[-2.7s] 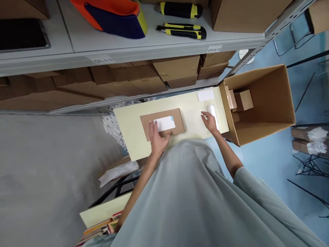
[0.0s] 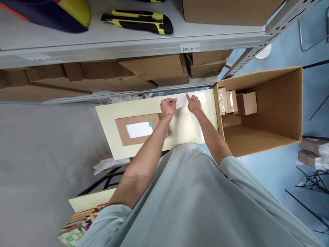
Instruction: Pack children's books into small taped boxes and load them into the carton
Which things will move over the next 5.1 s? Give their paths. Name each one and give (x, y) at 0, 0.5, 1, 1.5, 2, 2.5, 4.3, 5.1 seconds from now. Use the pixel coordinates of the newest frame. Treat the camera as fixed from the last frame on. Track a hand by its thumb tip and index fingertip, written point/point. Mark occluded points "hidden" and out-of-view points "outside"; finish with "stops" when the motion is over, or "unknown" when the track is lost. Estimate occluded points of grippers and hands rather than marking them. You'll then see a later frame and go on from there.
white adhesive label with yellow corner: (181, 101) (181, 103) (158, 141) (103, 156) (61, 176) (64, 184) (93, 164) (102, 149)
left hand: (175, 99)/(175, 102) (175, 102)/(176, 105) (152, 139)/(152, 141) (85, 184)/(112, 168) (50, 203)/(70, 189) (65, 193)/(76, 189) (33, 137)/(36, 139) (86, 157)/(105, 151)
right hand: (190, 104)/(187, 94) (189, 104)/(187, 94) (164, 123)/(167, 126) (87, 171)/(119, 158) (39, 194)/(86, 175) (50, 201)/(83, 182) (91, 178)/(105, 175) (117, 163)/(116, 166)

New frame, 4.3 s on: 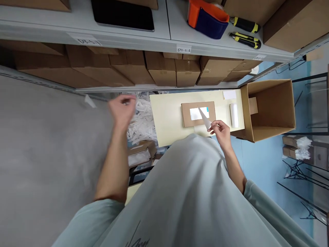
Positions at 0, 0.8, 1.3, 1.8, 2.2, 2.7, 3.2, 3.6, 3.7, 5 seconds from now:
white adhesive label with yellow corner: (205, 119) (207, 110) (213, 108) (218, 111) (216, 111) (208, 123) (206, 116) (206, 117) (205, 114) (199, 113)
left hand: (147, 103)/(149, 104) (207, 111)/(203, 115) (215, 110)/(207, 115) (217, 115)/(211, 116) (207, 116)/(205, 111) (203, 121)/(202, 123) (203, 120)/(198, 122) (198, 118)/(195, 118) (195, 114)/(193, 114) (190, 112)/(189, 112)
right hand: (211, 124)/(212, 126) (214, 121)/(212, 124) (220, 117)/(218, 119) (224, 111)/(224, 113) (221, 118)/(219, 120) (216, 120)/(213, 122) (218, 112)/(215, 112) (215, 112)/(215, 114) (213, 111)/(214, 113) (207, 111)/(207, 112)

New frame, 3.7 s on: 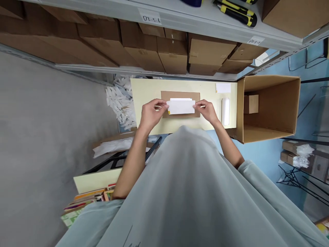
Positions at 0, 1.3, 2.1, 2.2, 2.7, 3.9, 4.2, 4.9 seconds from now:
left hand: (168, 106)/(167, 105) (170, 104)/(169, 103) (170, 104)/(170, 104) (171, 105)/(170, 103) (173, 108)/(170, 103) (176, 100)/(170, 102) (174, 99)/(170, 101) (183, 107)/(179, 97)
right hand: (191, 105)/(194, 107) (190, 104)/(192, 106) (192, 104)/(192, 106) (192, 104)/(191, 105) (191, 107)/(191, 105) (186, 97)/(190, 101) (185, 95)/(189, 99) (185, 107)/(185, 99)

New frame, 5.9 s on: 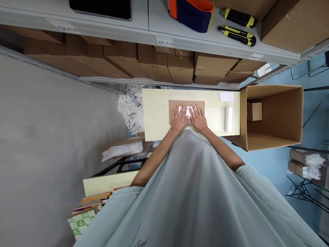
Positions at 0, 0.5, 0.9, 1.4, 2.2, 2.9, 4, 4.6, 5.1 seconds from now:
small taped cardboard box with labels: (187, 112) (187, 112) (187, 112) (186, 110) (186, 112) (186, 111) (187, 116) (195, 116) (195, 112)
white adhesive label with yellow corner: (187, 111) (187, 111) (187, 111) (186, 99) hidden hidden hidden hidden hidden
left hand: (187, 116)/(186, 106) (187, 117)/(186, 108) (175, 117)/(172, 108) (171, 117)/(166, 111) (170, 114)/(166, 110) (172, 117)/(172, 114) (167, 118)/(170, 122) (180, 116)/(180, 120) (187, 118)/(184, 115)
right hand: (191, 116)/(190, 108) (190, 116)/(190, 107) (203, 117)/(207, 109) (201, 115)/(202, 108) (200, 115)/(203, 110) (199, 117)/(199, 114) (203, 121)/(203, 121) (206, 120)/(209, 113) (197, 117)/(207, 106)

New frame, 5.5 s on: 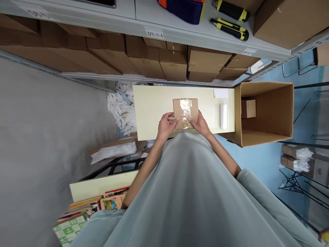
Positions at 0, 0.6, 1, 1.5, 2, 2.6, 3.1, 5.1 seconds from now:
small taped cardboard box with labels: (186, 113) (192, 113) (192, 115) (213, 114) (261, 117) (242, 111) (243, 111) (251, 105)
left hand: (178, 118)/(174, 114) (178, 114)/(177, 115) (180, 113)/(180, 119) (194, 103)/(195, 110) (262, 113)/(258, 108) (240, 107)/(240, 105) (244, 105)/(246, 102) (242, 100)/(238, 97)
right hand: (187, 118)/(193, 108) (187, 119)/(199, 107) (189, 123)/(200, 111) (226, 135)/(237, 120) (279, 132)/(271, 131) (247, 117)/(246, 119) (246, 117)/(245, 117) (243, 115)/(240, 116)

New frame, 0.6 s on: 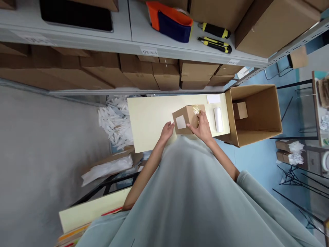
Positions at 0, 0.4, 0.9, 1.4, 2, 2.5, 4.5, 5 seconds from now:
small taped cardboard box with labels: (189, 119) (189, 121) (208, 118) (253, 116) (234, 113) (236, 112) (242, 106) (242, 106)
left hand: (176, 122)/(174, 123) (177, 121)/(177, 126) (190, 110)/(191, 117) (252, 112)/(248, 109) (232, 109)/(232, 108) (236, 107)/(238, 104) (233, 102)/(229, 100) (224, 105)/(220, 102)
right hand: (185, 125)/(195, 113) (187, 128)/(196, 117) (223, 136)/(231, 121) (270, 128)/(263, 128) (240, 118)/(239, 119) (239, 118)/(238, 118) (236, 116)/(234, 117) (225, 115)/(223, 116)

